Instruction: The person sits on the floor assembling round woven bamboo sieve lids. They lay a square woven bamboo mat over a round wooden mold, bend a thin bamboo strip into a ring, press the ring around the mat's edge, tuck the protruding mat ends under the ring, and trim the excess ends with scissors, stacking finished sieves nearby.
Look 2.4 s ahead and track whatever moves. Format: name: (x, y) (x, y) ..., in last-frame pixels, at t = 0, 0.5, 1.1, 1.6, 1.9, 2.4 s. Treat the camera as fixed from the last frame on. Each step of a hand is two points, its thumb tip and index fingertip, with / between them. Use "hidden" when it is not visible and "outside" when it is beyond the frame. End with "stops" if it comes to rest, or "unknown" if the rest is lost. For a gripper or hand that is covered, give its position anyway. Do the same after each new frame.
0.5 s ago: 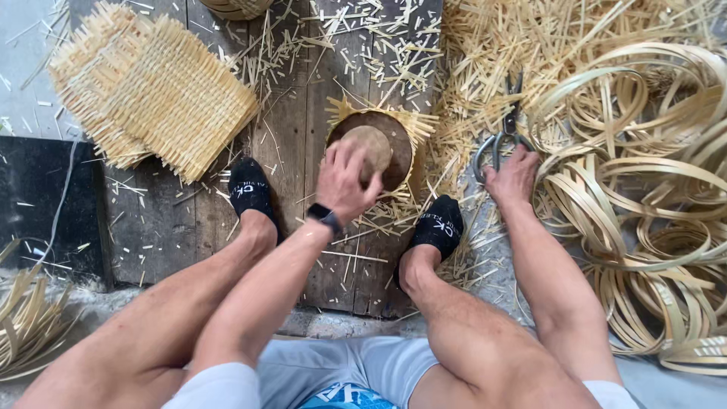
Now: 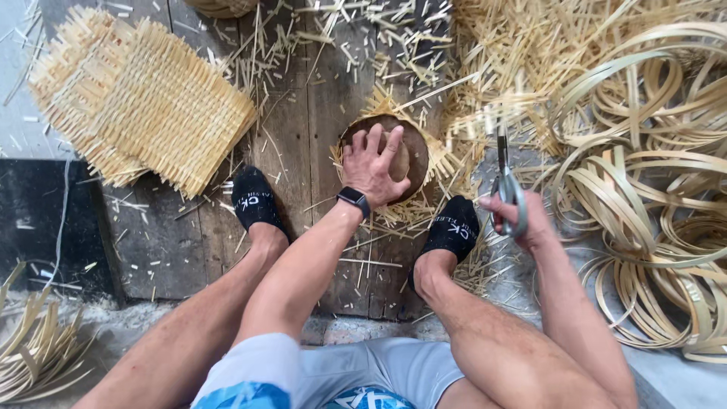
grey-handled metal scissors: (504, 176) (433, 171) (460, 164) (466, 147) (449, 145) (451, 146)
left hand: (403, 184)/(398, 127) (405, 177)/(379, 130) (414, 185)/(383, 136) (403, 194)/(393, 137) (394, 198)/(401, 141) (399, 193)/(386, 135)
right hand: (484, 202)/(492, 198) (423, 197)/(434, 209) (476, 180)/(490, 176) (489, 154)/(499, 159) (473, 164)/(488, 154) (473, 162)/(488, 155)

